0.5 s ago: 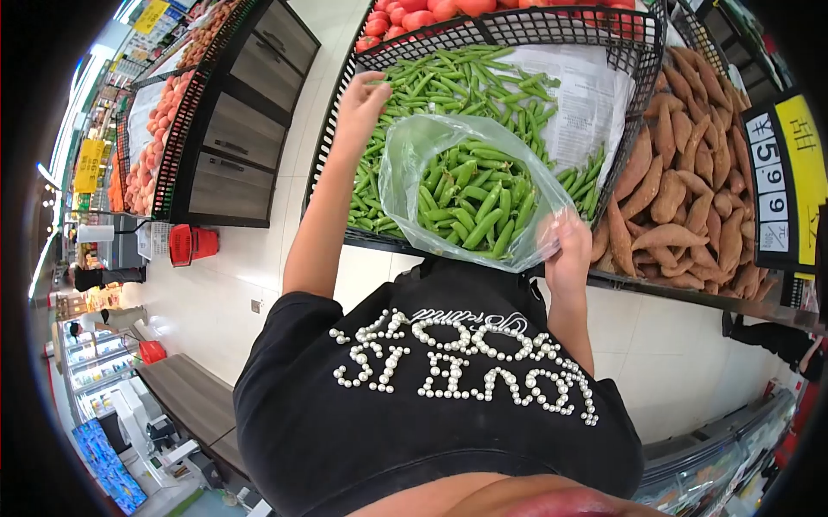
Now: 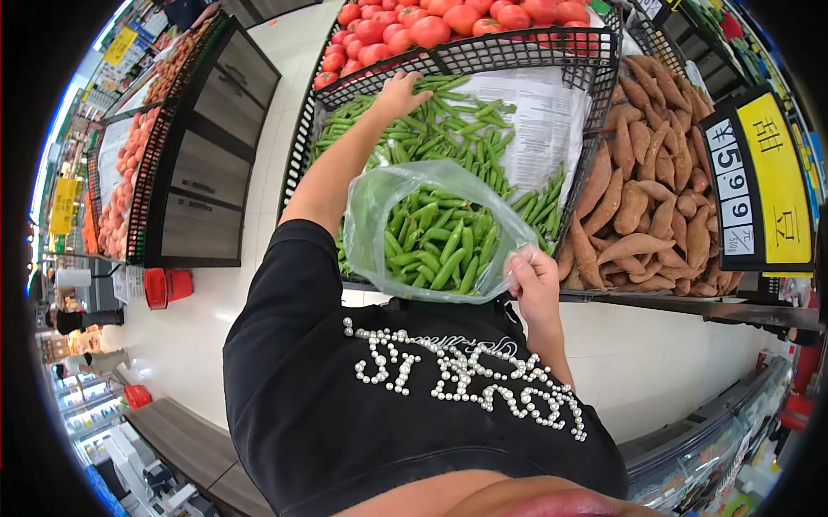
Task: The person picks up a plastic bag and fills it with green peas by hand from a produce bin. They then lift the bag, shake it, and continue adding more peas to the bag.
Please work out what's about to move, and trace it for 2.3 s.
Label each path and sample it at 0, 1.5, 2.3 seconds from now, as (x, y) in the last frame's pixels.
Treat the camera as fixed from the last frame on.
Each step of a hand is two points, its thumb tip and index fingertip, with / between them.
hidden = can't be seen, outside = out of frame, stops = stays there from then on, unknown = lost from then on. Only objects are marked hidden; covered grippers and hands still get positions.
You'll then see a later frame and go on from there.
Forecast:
clear plastic bag of pea pods: (437, 234) (441, 241) (421, 261)
handful of green pea pods: (424, 93) (403, 133) (437, 172)
left hand: (431, 97)/(420, 75) (408, 156)/(404, 139) (453, 180)/(453, 151)
right hand: (514, 257)/(512, 271) (510, 259)/(503, 272) (512, 220)/(500, 244)

